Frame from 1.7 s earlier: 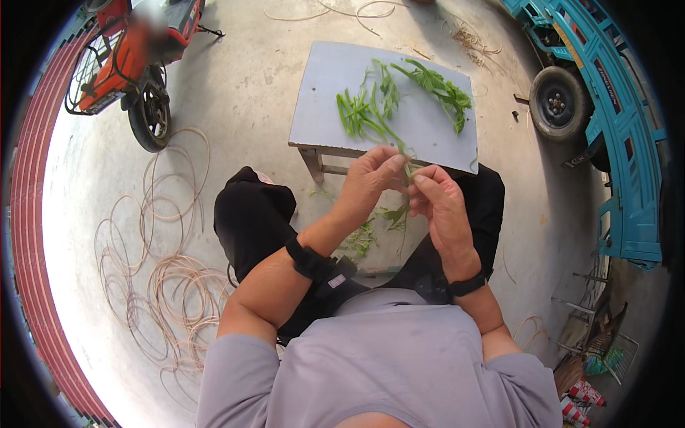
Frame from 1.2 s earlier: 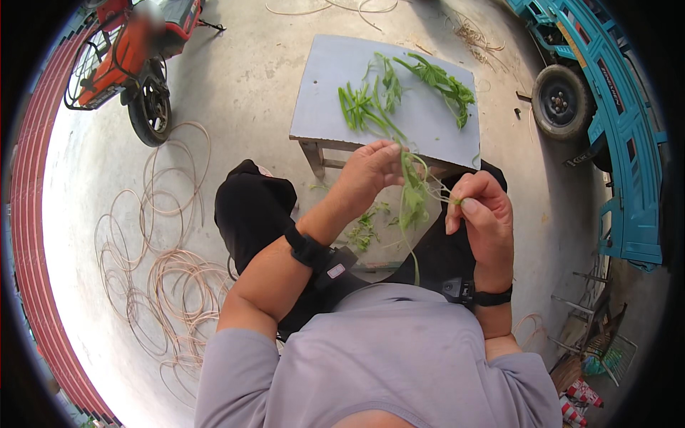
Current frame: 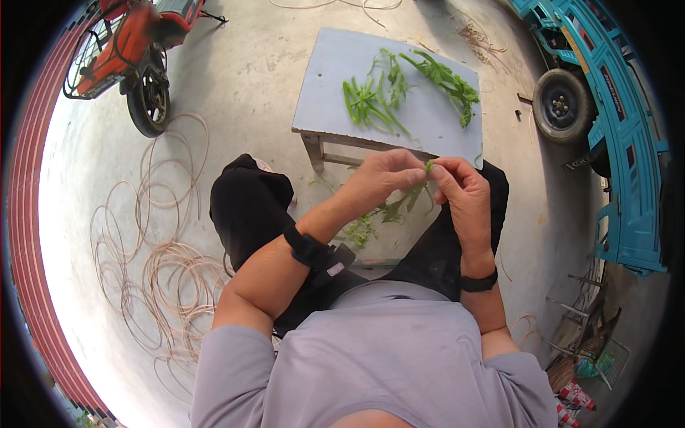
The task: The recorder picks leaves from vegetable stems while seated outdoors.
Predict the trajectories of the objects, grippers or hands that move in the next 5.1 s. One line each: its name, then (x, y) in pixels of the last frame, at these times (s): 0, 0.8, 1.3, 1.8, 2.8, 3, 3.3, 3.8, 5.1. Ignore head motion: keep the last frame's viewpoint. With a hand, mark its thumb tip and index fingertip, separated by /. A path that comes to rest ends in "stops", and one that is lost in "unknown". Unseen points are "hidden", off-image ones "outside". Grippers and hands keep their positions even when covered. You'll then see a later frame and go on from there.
leafy green vegetable stem: (420, 182) (419, 183) (415, 175) (410, 173) (423, 179) (420, 179) (420, 178) (416, 174) (424, 169)
left hand: (423, 174)/(420, 177) (424, 177)/(422, 175) (409, 150)/(416, 154) (404, 148)/(408, 148) (423, 171)/(421, 168) (419, 174)/(418, 169) (418, 170)/(419, 166) (416, 161)/(419, 162) (421, 168)/(420, 173)
right hand: (435, 169)/(432, 166) (434, 170)/(432, 171) (454, 186)/(446, 187) (531, 296)/(521, 292) (432, 167)/(434, 164) (429, 170)/(430, 170) (428, 165)/(427, 166) (447, 161)/(445, 156) (434, 166)/(427, 165)

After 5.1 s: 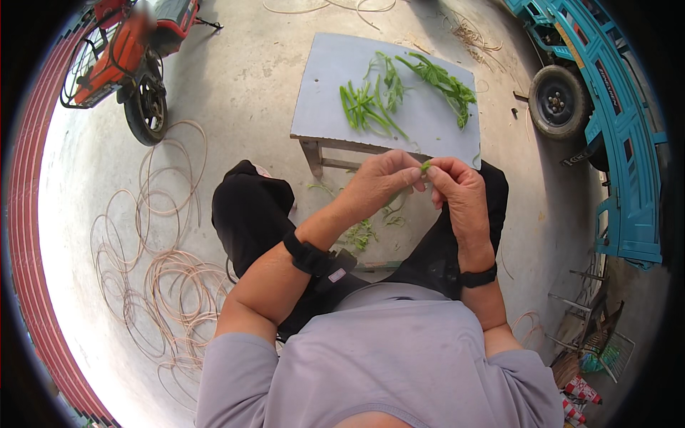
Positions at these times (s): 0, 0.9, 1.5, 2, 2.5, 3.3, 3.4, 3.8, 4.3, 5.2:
leafy green vegetable stem: (423, 171) (424, 174) (404, 174) (414, 178) (418, 173) (416, 177) (416, 179) (408, 180) stops
left hand: (420, 171)/(419, 175) (424, 179)/(420, 182) (409, 151)/(412, 154) (408, 154)/(417, 153) (417, 171)/(416, 172) (413, 161)/(416, 162) (411, 160)/(417, 160) (393, 143)/(400, 142) (391, 142)/(393, 141) (411, 165)/(408, 162)
right hand: (432, 168)/(426, 167) (430, 171)/(426, 173) (440, 169)/(435, 171) (432, 177)/(427, 175) (432, 162)/(427, 160) (433, 163)/(429, 162) (433, 164)/(429, 163) (446, 187)/(442, 186) (513, 247)/(503, 234) (418, 172)/(421, 167)

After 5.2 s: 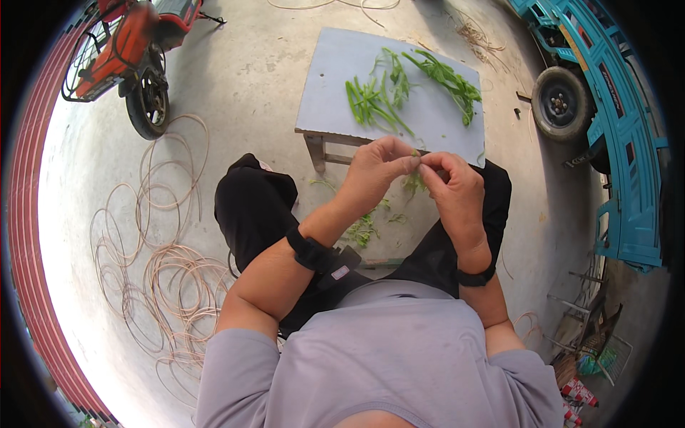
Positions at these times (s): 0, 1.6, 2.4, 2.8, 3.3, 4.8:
left hand: (416, 161)/(413, 158) (393, 136)/(396, 139) (416, 161)/(408, 160) (417, 160)/(411, 159) (402, 138)/(402, 142) (404, 142)/(409, 144)
right hand: (423, 169)/(426, 164) (501, 224)/(492, 218) (415, 170)/(420, 168) (418, 167)/(420, 171) (429, 181)/(426, 183) (421, 192)/(422, 194)

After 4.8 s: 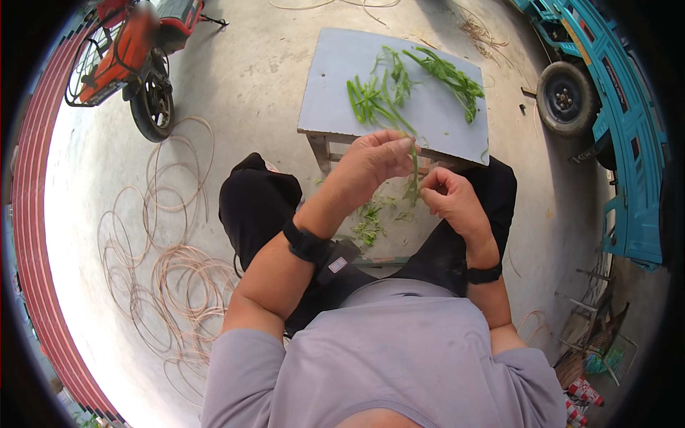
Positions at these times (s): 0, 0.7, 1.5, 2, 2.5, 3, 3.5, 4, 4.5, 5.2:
leafy green vegetable stem: (414, 171) (421, 167) (424, 166) (421, 176) (418, 174) (416, 180) (416, 172) (417, 170) (402, 161) (418, 170)
left hand: (405, 141)/(411, 142) (413, 145)/(422, 148) (421, 160)/(422, 164) (414, 149)/(415, 154) (418, 160)/(418, 161) (418, 164)/(416, 167) (399, 137)/(403, 145) (375, 121)/(384, 127) (380, 124)/(387, 132) (418, 155)/(421, 159)
right hand: (424, 190)/(426, 192) (422, 179)/(418, 177) (427, 173)/(418, 175) (420, 178)/(419, 172) (423, 176)/(424, 173) (421, 177)/(421, 180) (442, 170)/(437, 171) (473, 193)/(468, 191) (469, 217)/(462, 211) (427, 165)/(421, 164)

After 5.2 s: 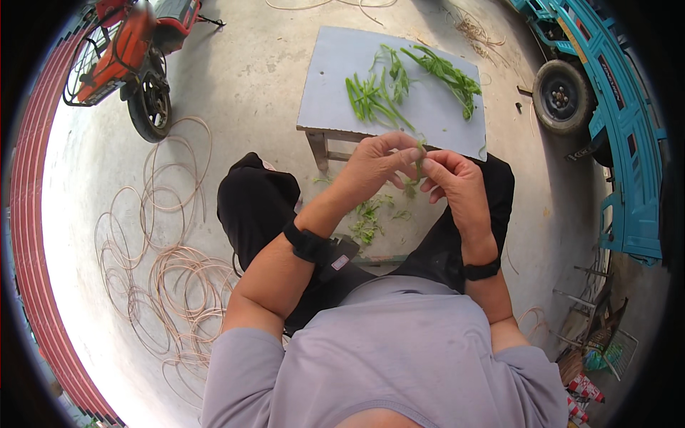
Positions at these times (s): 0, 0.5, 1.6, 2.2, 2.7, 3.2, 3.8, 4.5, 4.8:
leafy green vegetable stem: (417, 166) (417, 170) (415, 164) (411, 171) (424, 176) (421, 176) (458, 166) (449, 160) (439, 164)
left hand: (417, 151)/(420, 155) (419, 152)/(423, 156) (417, 144)/(421, 148) (408, 131)/(416, 128) (413, 162)/(425, 145) (407, 161)/(405, 156) (397, 143)/(392, 146) (387, 107)/(378, 96) (431, 155)/(427, 147)
right hand: (426, 161)/(420, 160) (428, 161)/(420, 161) (432, 160)/(427, 162) (418, 172)/(412, 168) (433, 174)/(426, 172) (429, 170)/(429, 168) (483, 151)/(480, 148) (480, 153)/(476, 146) (458, 157)/(455, 149)

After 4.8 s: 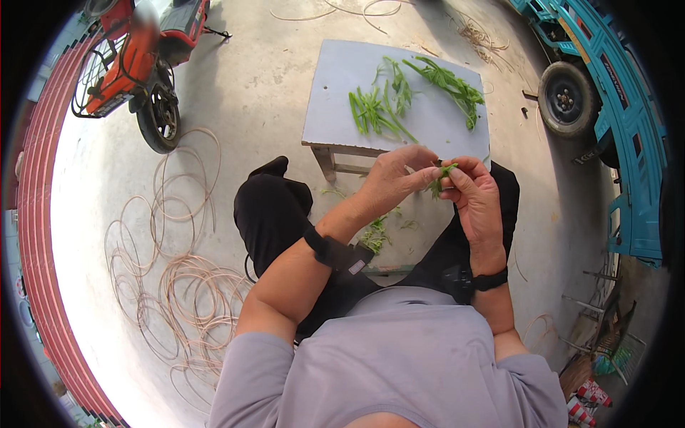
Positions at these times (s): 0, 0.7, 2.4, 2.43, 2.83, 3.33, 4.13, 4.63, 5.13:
leafy green vegetable stem: (441, 175) (434, 175) (429, 190) (427, 192) (439, 182) (418, 173) (420, 198) (416, 197) (415, 196)
left hand: (433, 168)/(429, 159) (428, 169)/(429, 177) (435, 171)/(434, 173) (434, 170)/(434, 173) (433, 155)/(439, 161) (413, 146)/(424, 153) (420, 185)/(420, 183) (412, 188)/(414, 182) (415, 187)/(416, 182)
right hand: (459, 168)/(456, 161) (453, 168)/(443, 165) (443, 172)/(440, 171) (443, 172)/(439, 172) (466, 185)/(461, 181) (454, 217)/(450, 209) (429, 187)/(426, 187) stops

